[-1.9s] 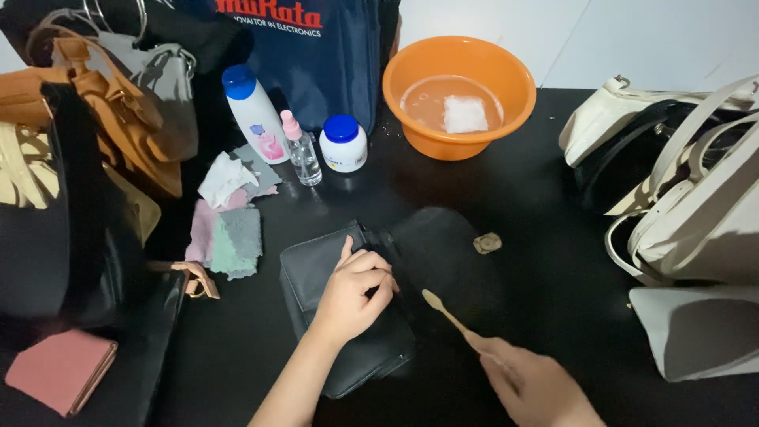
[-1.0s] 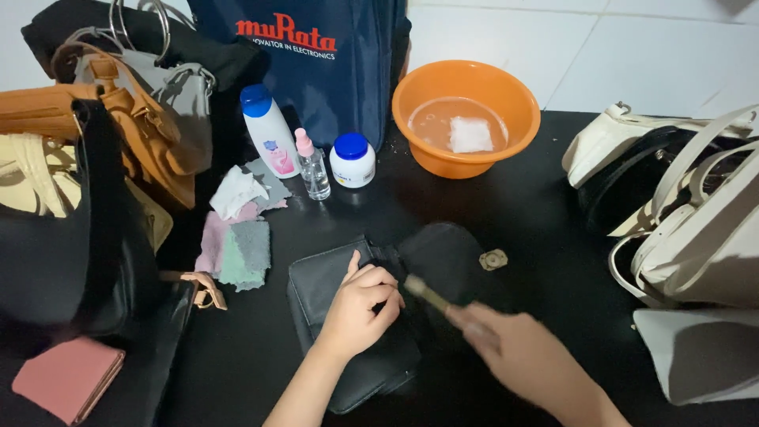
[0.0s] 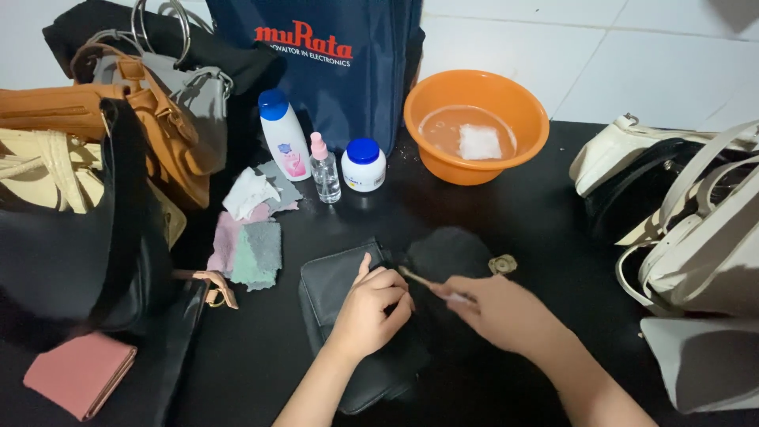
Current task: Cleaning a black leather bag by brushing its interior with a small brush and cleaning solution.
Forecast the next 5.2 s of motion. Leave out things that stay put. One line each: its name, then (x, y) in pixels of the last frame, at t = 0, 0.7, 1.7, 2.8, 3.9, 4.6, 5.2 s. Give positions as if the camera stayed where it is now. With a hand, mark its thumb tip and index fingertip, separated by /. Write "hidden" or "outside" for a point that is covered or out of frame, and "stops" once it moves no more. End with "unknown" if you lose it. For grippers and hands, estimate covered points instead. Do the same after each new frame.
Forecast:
small beige toothbrush: (440, 289) (494, 256) (498, 358) (517, 391) (540, 367) (470, 386) (468, 396)
right hand: (455, 295)/(444, 293) (495, 282)/(487, 274) (526, 380)/(504, 357) (548, 423)/(530, 398) (558, 419)/(541, 387) (498, 415)/(475, 379) outside/(471, 396)

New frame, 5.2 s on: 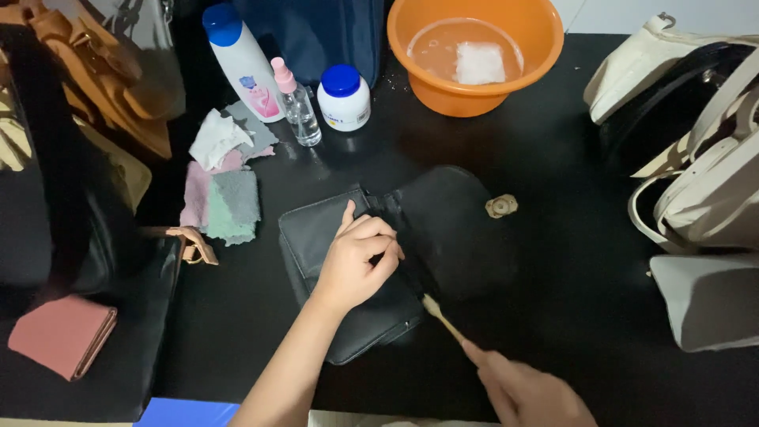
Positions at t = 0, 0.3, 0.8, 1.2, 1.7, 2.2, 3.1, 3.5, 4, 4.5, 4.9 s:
small beige toothbrush: (464, 340) (468, 346) (531, 294) (533, 311) (536, 291) (519, 243) (476, 208) (449, 218) (462, 197) (466, 252) (508, 230)
right hand: (489, 384)/(467, 340) (501, 390)/(475, 341) (538, 340)/(524, 310) (540, 354)/(527, 326) (543, 332)/(531, 302) (528, 278)/(514, 260) (483, 234)/(478, 229) (464, 239)/(459, 231) (469, 225)/(461, 225) (489, 269)/(474, 260) (514, 269)/(500, 246)

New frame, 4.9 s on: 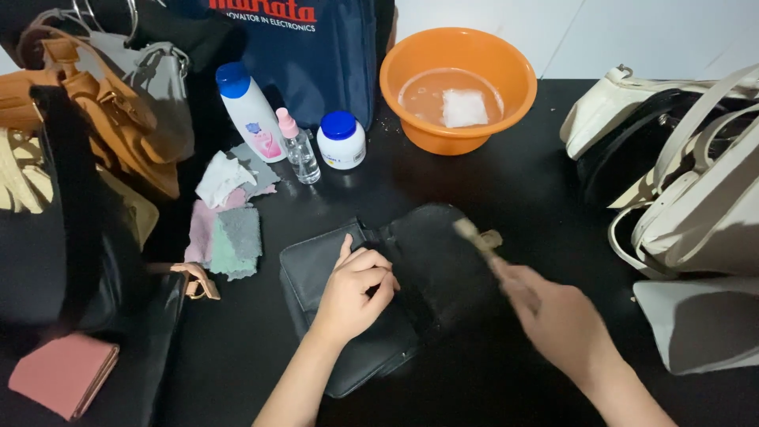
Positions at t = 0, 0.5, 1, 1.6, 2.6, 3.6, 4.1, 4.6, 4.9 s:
small beige toothbrush: (495, 260) (470, 323) (488, 303) (502, 323) (525, 345) (522, 358) (490, 368) (479, 315) (472, 305)
right hand: (502, 298)/(488, 276) (498, 336)/(477, 315) (507, 334)/(487, 311) (522, 356)/(503, 335) (541, 383)/(527, 347) (536, 394)/(523, 360) (518, 397)/(499, 361) (495, 359)/(477, 320) (489, 350)/(465, 312)

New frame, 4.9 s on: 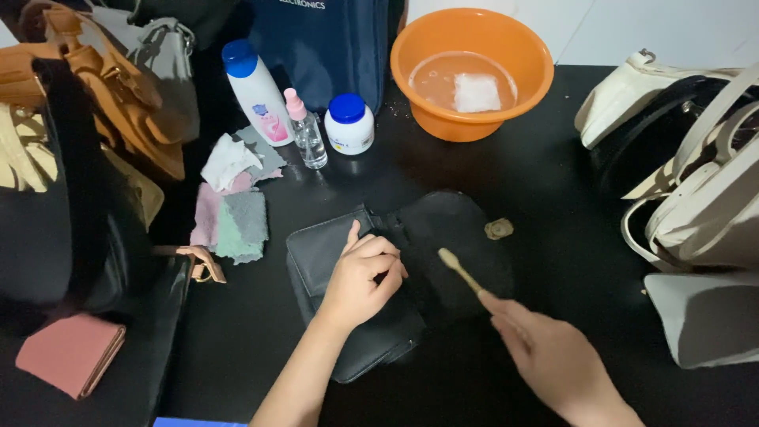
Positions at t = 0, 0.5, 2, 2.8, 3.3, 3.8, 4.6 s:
small beige toothbrush: (482, 293) (430, 239) (453, 270) (480, 299) (481, 340) (524, 322) (508, 305)
right hand: (498, 338)/(474, 299) (447, 258)/(442, 257) (469, 312)/(466, 300) (501, 332)/(481, 307) (511, 368)/(490, 327) (538, 366)/(522, 336) (524, 349)/(508, 315)

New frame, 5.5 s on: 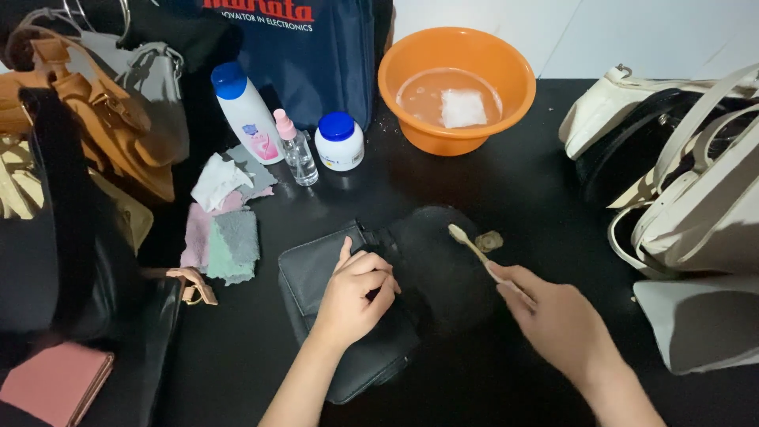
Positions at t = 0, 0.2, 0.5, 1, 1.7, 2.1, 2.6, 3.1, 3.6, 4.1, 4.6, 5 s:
small beige toothbrush: (490, 264) (462, 280) (439, 278) (431, 244) (411, 272) (419, 270) (493, 242) (467, 290) (495, 309) (512, 326) (503, 358) (466, 377)
right hand: (496, 295)/(477, 283) (474, 296)/(465, 294) (456, 293)/(443, 287) (443, 269)/(437, 260) (422, 285)/(414, 284) (433, 284)/(426, 275) (496, 265)/(487, 258) (485, 316)/(467, 293) (515, 346)/(499, 312) (530, 368)/(513, 336) (534, 391)/(515, 354) (498, 390)/(480, 355)

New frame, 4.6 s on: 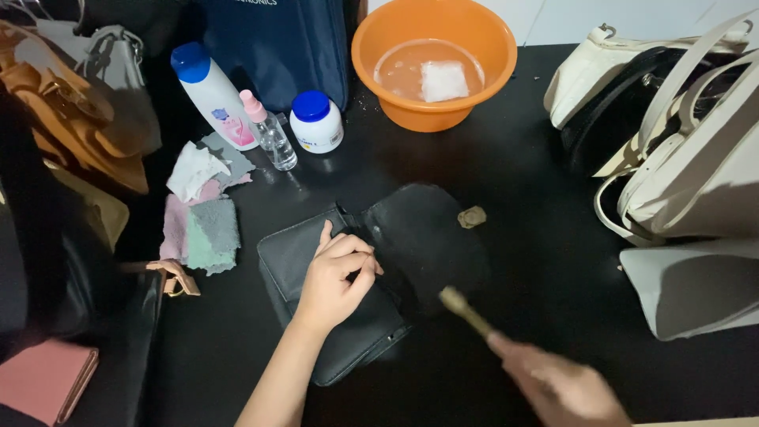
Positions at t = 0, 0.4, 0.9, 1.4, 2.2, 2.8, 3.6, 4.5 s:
small beige toothbrush: (491, 336) (454, 355) (470, 335) (448, 342) (457, 329) (469, 325) (447, 252) (439, 213)
right hand: (521, 366)/(502, 331) (486, 367)/(468, 334) (496, 362)/(471, 339) (466, 375)/(451, 345) (484, 353)/(459, 330) (501, 339)/(480, 316) (458, 284)/(446, 266) (445, 240)/(439, 233)

